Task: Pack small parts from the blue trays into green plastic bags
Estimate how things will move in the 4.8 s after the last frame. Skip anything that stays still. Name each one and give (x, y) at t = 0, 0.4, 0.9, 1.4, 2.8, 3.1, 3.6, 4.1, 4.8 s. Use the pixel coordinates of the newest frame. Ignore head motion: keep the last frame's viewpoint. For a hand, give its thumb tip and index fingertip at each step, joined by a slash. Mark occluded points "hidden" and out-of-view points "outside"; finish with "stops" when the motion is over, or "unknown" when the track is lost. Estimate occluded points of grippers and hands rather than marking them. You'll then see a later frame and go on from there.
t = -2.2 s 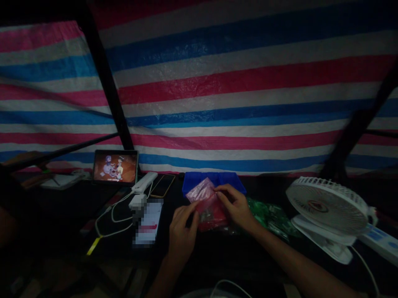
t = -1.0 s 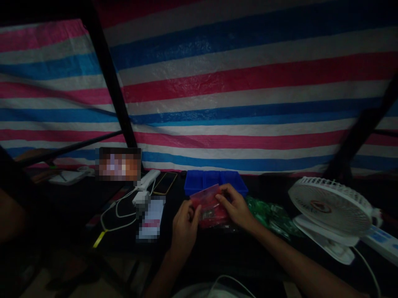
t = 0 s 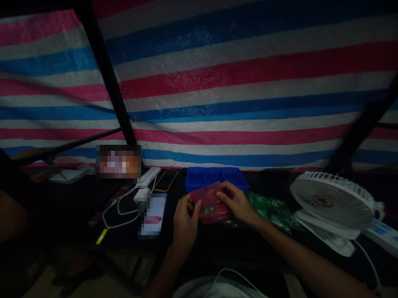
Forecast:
pink plastic bag with small parts: (208, 199) (204, 191) (199, 184) (195, 179) stops
pink plastic bag with small parts: hidden (211, 207) (211, 207) (211, 207) (207, 202) (208, 197) (206, 201) (205, 195) (208, 195)
left hand: (197, 202)/(196, 200) (196, 191)/(198, 193) (201, 182)/(200, 179) (201, 185)/(201, 184) (199, 198)/(198, 194) (203, 199)/(202, 203) (198, 200)/(200, 199) (193, 204)/(202, 198) (202, 205)/(206, 200)
right hand: (217, 192)/(218, 193) (220, 189)/(218, 185) (223, 186)/(221, 181) (220, 190)/(216, 188) (218, 197)/(215, 195) (219, 193)/(218, 190) (216, 195)/(214, 195) stops

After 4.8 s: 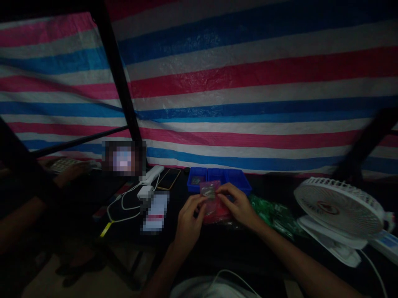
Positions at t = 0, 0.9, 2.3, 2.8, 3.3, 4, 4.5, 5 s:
pink plastic bag with small parts: (210, 195) (211, 195) (213, 193) (211, 193) (210, 194) (210, 189) (211, 187) (216, 183)
left hand: (204, 205)/(208, 200) (203, 205)/(207, 194) (205, 208)/(211, 195) (206, 208)/(211, 195) (206, 207)/(209, 193) (203, 206)/(204, 188) (202, 206)/(209, 197) (205, 207)/(212, 197)
right hand: (220, 195)/(217, 195) (222, 199)/(214, 195) (224, 198)/(216, 192) (223, 200)/(215, 192) (224, 201)/(215, 193) (222, 200)/(213, 189) (220, 198)/(215, 183) (224, 192)/(219, 180)

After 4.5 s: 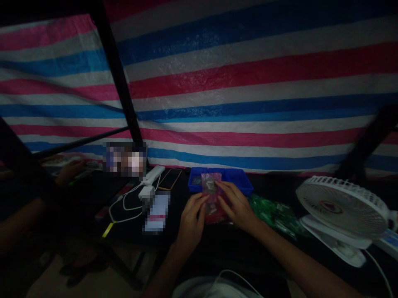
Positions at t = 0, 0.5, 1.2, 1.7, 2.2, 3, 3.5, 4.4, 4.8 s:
pink plastic bag with small parts: (211, 186) (216, 183) (215, 182) (216, 181) (212, 179) (200, 183) (197, 179) stops
left hand: (203, 205)/(210, 197) (206, 206)/(213, 196) (210, 210)/(215, 197) (212, 211)/(214, 195) (211, 210)/(213, 192) (206, 201)/(203, 188) (201, 190)/(199, 182) (198, 191)/(197, 184) (197, 192)/(197, 182)
right hand: (221, 197)/(215, 183) (225, 192)/(220, 180) (224, 192)/(220, 180) (225, 190)/(222, 178) (223, 192)/(219, 178) (223, 192)/(219, 179) (222, 192)/(218, 182) stops

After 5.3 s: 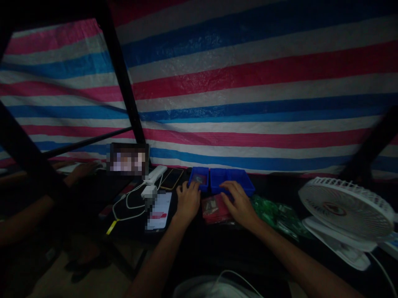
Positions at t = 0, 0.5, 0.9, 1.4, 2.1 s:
left hand: (199, 191)/(201, 185) (204, 189)/(207, 186) (211, 202)/(211, 195) (211, 201)/(211, 198) (207, 196)/(207, 198)
right hand: (224, 193)/(220, 189) (218, 201)/(217, 201) (218, 200)/(216, 193) (225, 195)/(218, 191) (221, 196)/(218, 186)

